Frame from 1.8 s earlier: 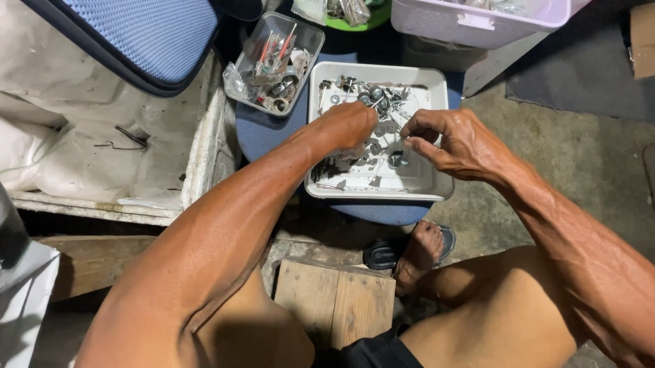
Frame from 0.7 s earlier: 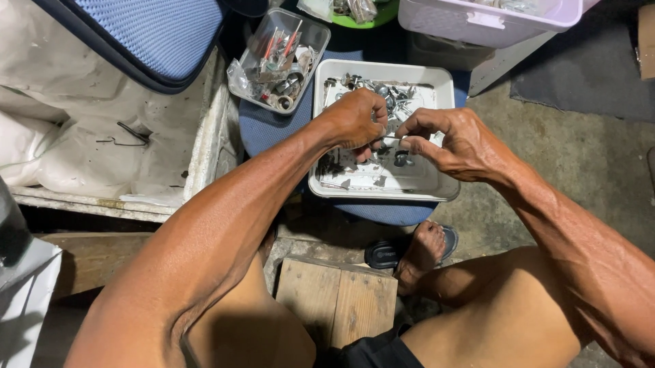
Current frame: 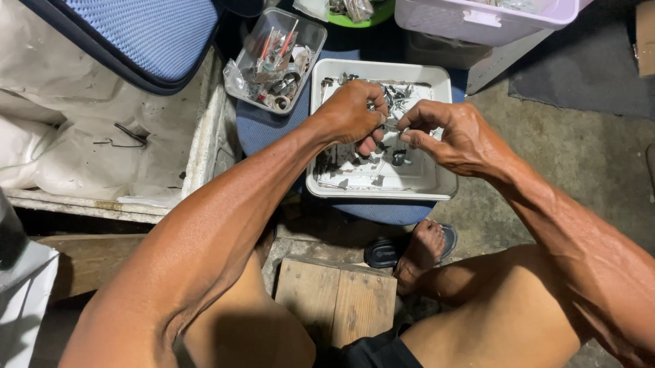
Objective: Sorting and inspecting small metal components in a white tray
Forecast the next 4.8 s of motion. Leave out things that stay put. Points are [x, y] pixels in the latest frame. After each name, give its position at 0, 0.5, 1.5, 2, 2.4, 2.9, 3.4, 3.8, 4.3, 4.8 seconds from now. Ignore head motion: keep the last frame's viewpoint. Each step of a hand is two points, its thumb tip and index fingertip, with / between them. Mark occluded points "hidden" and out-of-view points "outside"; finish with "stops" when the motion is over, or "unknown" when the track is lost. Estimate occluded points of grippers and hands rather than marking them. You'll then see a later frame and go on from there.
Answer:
long metal nail with a wide round head: hidden hidden hidden hidden hidden hidden [417, 129] [416, 125] [403, 127] [395, 116]
metal screw with a dark round washer: [399, 154] [398, 152] [409, 124] [412, 121] [414, 108] [417, 120] hidden hidden hidden hidden
left hand: [379, 118]/[386, 119] [391, 118]/[395, 126] [395, 125]/[399, 130] [405, 116]/[411, 120] [410, 114]/[412, 85] [364, 131]/[367, 119] [376, 126]/[380, 129] [389, 122]/[391, 126] [389, 118]/[395, 123] [379, 109]/[386, 104]
right hand: [404, 138]/[400, 131] [396, 127]/[401, 119] [424, 127]/[422, 112] [418, 119]/[419, 111] [413, 100]/[424, 106] [427, 117]/[426, 117] [426, 139]/[421, 126] [429, 136]/[425, 123] [417, 136]/[414, 126] [403, 127]/[406, 121]

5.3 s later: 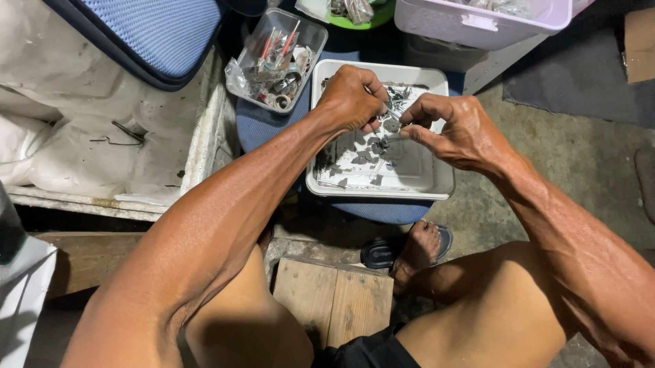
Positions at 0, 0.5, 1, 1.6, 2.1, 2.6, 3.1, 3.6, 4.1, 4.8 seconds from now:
long metal nail with a wide round head: [395, 119] [391, 114] [402, 116] [418, 133] [430, 167] [418, 180] stops
silver nail with a round cap: hidden hidden hidden hidden hidden [392, 125] [417, 122] [419, 112] [416, 105] [429, 129]
left hand: [384, 107]/[385, 104] [384, 108]/[391, 100] [394, 113]/[402, 106] [355, 115]/[356, 115] [370, 126]/[369, 132] [385, 138]/[389, 137] [390, 122]/[393, 125] [401, 123]/[405, 120] [404, 108]/[407, 103] [353, 124]/[354, 124]
right hand: [402, 133]/[406, 127] [393, 126]/[396, 99] [397, 132]/[411, 97] [420, 143]/[417, 128] [429, 162]/[435, 159] [418, 164]/[408, 151] [457, 129]/[455, 97] [437, 112]/[438, 98] [419, 107]/[418, 104] [443, 150]/[430, 130]

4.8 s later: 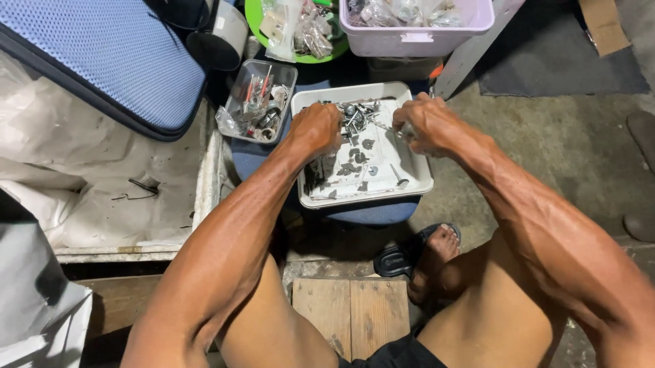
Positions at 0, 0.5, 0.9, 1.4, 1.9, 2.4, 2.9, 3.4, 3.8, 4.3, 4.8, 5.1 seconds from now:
silver nail with a round cap: [401, 131] [382, 133] [390, 136] hidden hidden hidden hidden hidden hidden hidden hidden hidden
silver nail with a shiny domed cap: hidden hidden hidden hidden [353, 112] [377, 102] [386, 93] [380, 124] [377, 123] [383, 119] [388, 141] hidden
left hand: [335, 140]/[335, 140] [338, 135]/[342, 139] [342, 133]/[345, 132] [331, 116]/[341, 116] [333, 117]/[338, 121] [370, 114]/[372, 114] [380, 111]/[376, 121] [367, 132]/[369, 140] [366, 126]/[368, 127] [377, 114]/[369, 112] [353, 133]/[351, 132] [334, 147]/[338, 145]
right hand: [417, 147]/[402, 132] [399, 141]/[398, 142] [406, 145]/[404, 141] [395, 140]/[392, 139] [365, 124]/[362, 114] [385, 101]/[377, 91] [392, 86]/[394, 87] [392, 124]/[384, 119] [385, 126]/[382, 117] [381, 131]/[384, 116] [393, 153]/[390, 143] [392, 176]/[376, 165]

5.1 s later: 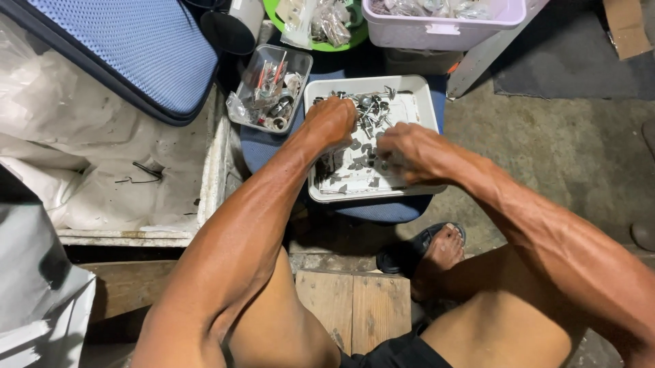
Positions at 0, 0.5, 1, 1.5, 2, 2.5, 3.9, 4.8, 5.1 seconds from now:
small metal screw with washer: hidden [395, 142] [403, 132] [399, 129] [391, 126] [408, 129] [387, 111] [391, 109] [397, 109]
left hand: [343, 141]/[347, 138] [348, 127]/[348, 126] [371, 120]/[374, 119] [387, 128]/[394, 123] [383, 127]/[392, 123] [356, 122]/[362, 124] [385, 121]/[397, 95] [383, 114]/[383, 114] [390, 104]/[383, 100]
right hand: [402, 174]/[387, 162] [400, 148]/[395, 143] [411, 132]/[402, 123] [407, 133]/[402, 126] [397, 135]/[398, 132] [413, 138]/[409, 135] [390, 114]/[393, 111] [400, 113]/[399, 105] [400, 118]/[401, 103]

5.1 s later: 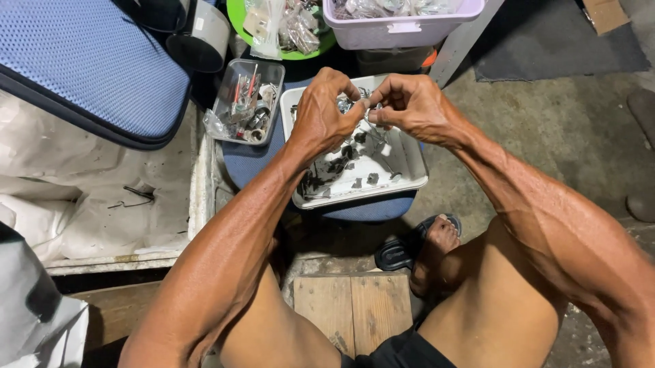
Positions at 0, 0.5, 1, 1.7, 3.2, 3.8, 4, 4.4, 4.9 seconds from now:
small metal screw with washer: [368, 109] [364, 122] [372, 133] [378, 142] hidden hidden hidden hidden hidden
left hand: [361, 106]/[355, 102] [349, 117]/[348, 120] [338, 114]/[344, 113] [331, 124]/[332, 125] [362, 113]/[352, 114] [327, 113]/[317, 116] [336, 130]/[330, 128] [334, 117]/[337, 109] [355, 114]/[359, 116]
right hand: [371, 119]/[370, 104] [369, 130]/[366, 117] [376, 132]/[372, 127] [383, 149]/[379, 148] [365, 121]/[353, 102] [379, 119]/[372, 110] [368, 120]/[362, 111] [372, 124]/[368, 118] [380, 105]/[372, 98]

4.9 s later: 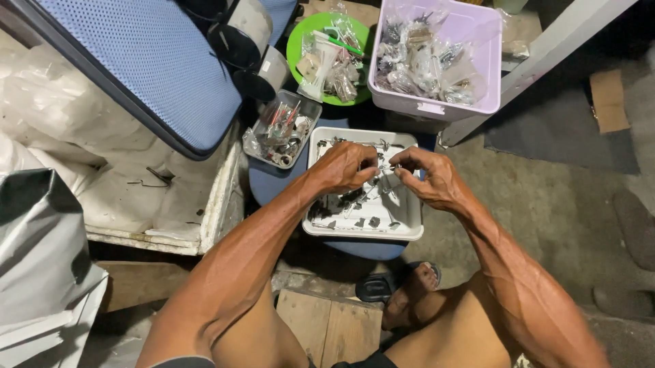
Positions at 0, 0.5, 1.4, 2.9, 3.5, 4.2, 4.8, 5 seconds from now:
thin silver nail: [387, 169] [383, 173] [385, 166] [373, 164] [381, 161] hidden hidden hidden
left hand: [373, 169]/[375, 171] [375, 171]/[375, 176] [353, 172]/[353, 170] [365, 166]/[367, 171] [360, 171]/[360, 164] [348, 168]/[347, 163] [347, 164]/[349, 161] [349, 159]/[352, 153]
right hand: [395, 170]/[390, 162] [387, 177]/[383, 169] [395, 169]/[391, 162] [371, 166]/[373, 163] [388, 158]/[385, 157] [373, 167]/[373, 159] [366, 169]/[366, 158] [364, 164]/[365, 156]

